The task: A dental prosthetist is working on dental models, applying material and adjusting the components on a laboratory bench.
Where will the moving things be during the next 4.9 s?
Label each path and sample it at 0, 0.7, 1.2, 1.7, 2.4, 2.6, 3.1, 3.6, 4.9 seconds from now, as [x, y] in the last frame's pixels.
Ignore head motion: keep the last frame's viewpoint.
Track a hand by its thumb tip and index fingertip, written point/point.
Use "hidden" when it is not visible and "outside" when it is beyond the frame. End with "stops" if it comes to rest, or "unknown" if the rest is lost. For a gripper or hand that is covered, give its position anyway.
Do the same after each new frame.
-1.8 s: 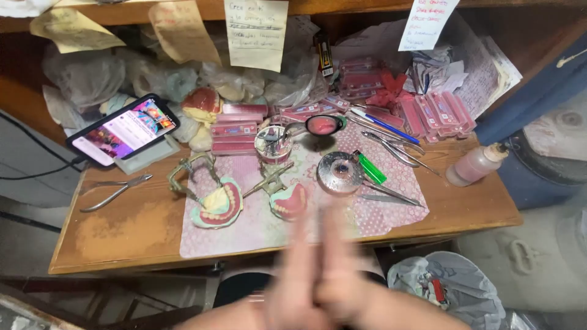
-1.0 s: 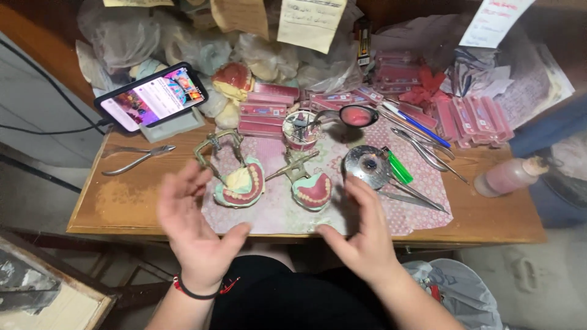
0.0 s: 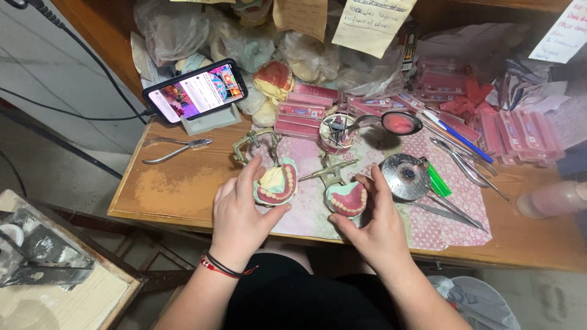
denture model on arched articulator frame: [272, 179] [179, 209] [310, 205] [326, 197] [323, 201] stops
denture model with T-shaped articulator arm: [345, 195] [259, 190] [289, 164] stops
green lighter: [437, 180] [437, 180] [437, 180] [434, 170] [471, 161] [471, 161] [471, 161] [471, 161] [474, 173]
round metal alcohol burner: [405, 177] [405, 177] [405, 177] [405, 177] [408, 176] [407, 176] [408, 166] stops
small white holder cup: [338, 133] [338, 133] [338, 133] [338, 133] [350, 136] [348, 137] [358, 144] [364, 149] [367, 148]
black ladle of pink wax: [400, 123] [400, 123] [400, 123] [400, 123] [398, 124] [395, 125] [409, 140] [413, 146] [414, 144]
left hand: [285, 208]/[257, 155] [216, 249]/[131, 214] [325, 241]/[309, 192] [347, 235]/[323, 186] [362, 162]/[349, 112] [351, 151]/[344, 110] [361, 158]/[360, 123] [365, 165]/[367, 126] [368, 166]/[361, 133]
right hand: [332, 220]/[376, 166] [245, 219]/[272, 158] [397, 205]/[406, 198] [434, 182]/[441, 167] [410, 208]/[435, 164] [406, 204]/[432, 165] [405, 190]/[431, 158] [405, 187]/[429, 155] [484, 163]/[477, 155]

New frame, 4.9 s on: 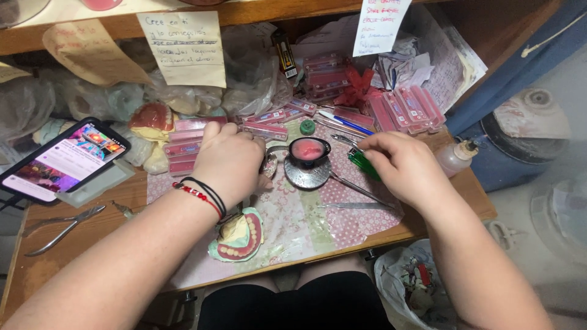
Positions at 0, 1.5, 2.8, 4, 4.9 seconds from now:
denture model on arched articulator frame: [238, 234] [237, 230] [197, 238] [235, 220] [235, 220]
left hand: [269, 184]/[254, 153] [256, 255]/[228, 211] [216, 277]/[158, 248] [249, 256]/[220, 219] [252, 258]/[225, 220]
right hand: [368, 153]/[361, 146] [279, 288]/[273, 247] [279, 261]/[303, 207] [352, 101]/[349, 103] [339, 98]/[346, 101]

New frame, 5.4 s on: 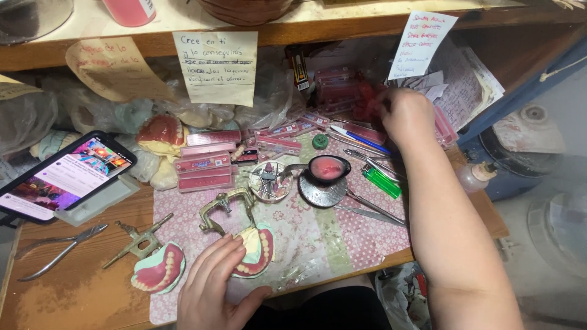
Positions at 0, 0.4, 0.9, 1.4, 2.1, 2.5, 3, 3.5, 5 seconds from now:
right hand: [382, 108]/[382, 102] [359, 115]/[351, 110] [351, 118]/[351, 120] [360, 129]/[355, 127] [346, 143]/[343, 142] [367, 111]/[364, 108] [367, 122]/[353, 126] [357, 127]/[344, 124] [336, 116]/[348, 119]

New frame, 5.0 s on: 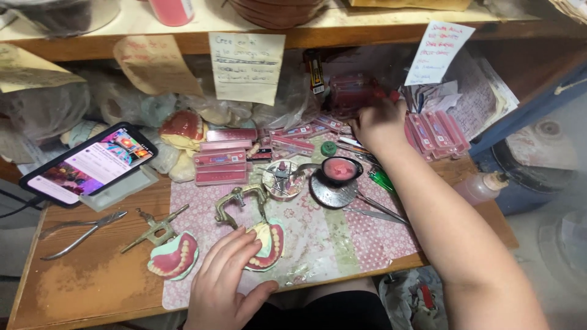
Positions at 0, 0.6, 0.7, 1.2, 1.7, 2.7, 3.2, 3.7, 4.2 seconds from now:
right hand: [351, 120]/[362, 123] [359, 134]/[357, 137] [358, 156]/[355, 158] [402, 114]/[395, 108] [381, 118]/[377, 120] [354, 166]/[348, 165] [380, 148]/[359, 134] [378, 131]/[390, 132] [374, 118]/[380, 115]

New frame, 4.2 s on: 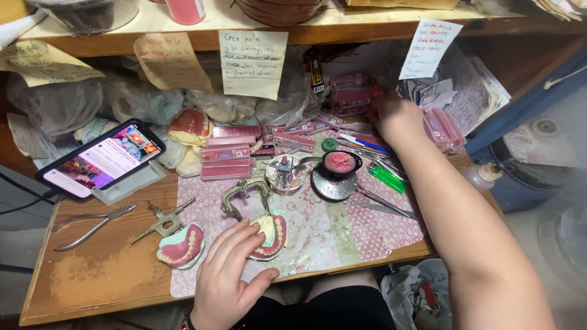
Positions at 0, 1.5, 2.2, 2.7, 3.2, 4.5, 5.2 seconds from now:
denture model on arched articulator frame: [265, 230] [263, 236] [278, 250] [279, 253] stops
left hand: [277, 271]/[262, 236] [271, 268]/[239, 229] [284, 277]/[261, 243] [282, 271]/[273, 245] stops
right hand: [373, 114]/[379, 111] [279, 265]/[285, 200] [295, 275]/[299, 218] [294, 281]/[292, 238] [296, 278]/[290, 239] [294, 278]/[293, 244] [297, 278]/[291, 246]

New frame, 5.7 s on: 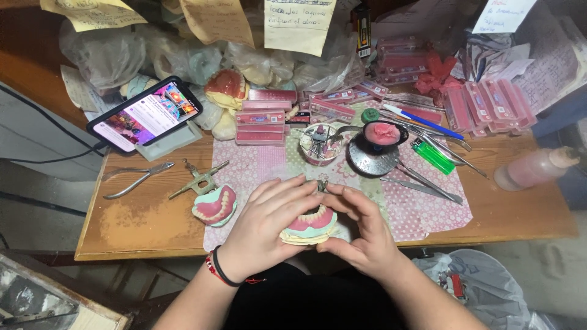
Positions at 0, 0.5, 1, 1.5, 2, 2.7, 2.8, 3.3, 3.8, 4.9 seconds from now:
denture model on arched articulator frame: [309, 221] [307, 220] [306, 231] [165, 238] [216, 231] [289, 217] [297, 215] [315, 206] stops
metal wax spatula: [429, 183] [429, 183] [429, 183] [429, 183] [429, 183] [429, 183] [429, 183] [420, 183] [448, 184] [454, 173]
left hand: [319, 245]/[320, 200] [322, 239]/[322, 205] [320, 258]/[320, 211] [196, 266]/[139, 215] [200, 253]/[209, 212] [290, 233]/[295, 195] [304, 235]/[302, 194] [320, 225]/[327, 190] [329, 223]/[330, 190] [324, 224]/[330, 191]
right hand: [321, 251]/[345, 192] [320, 251]/[349, 194] [329, 259]/[335, 222] [261, 286]/[251, 243] [317, 250]/[346, 197] outside/[584, 290] [570, 257]/[571, 286] [438, 196]/[436, 187] [460, 186]/[442, 173] [434, 163]/[423, 162]

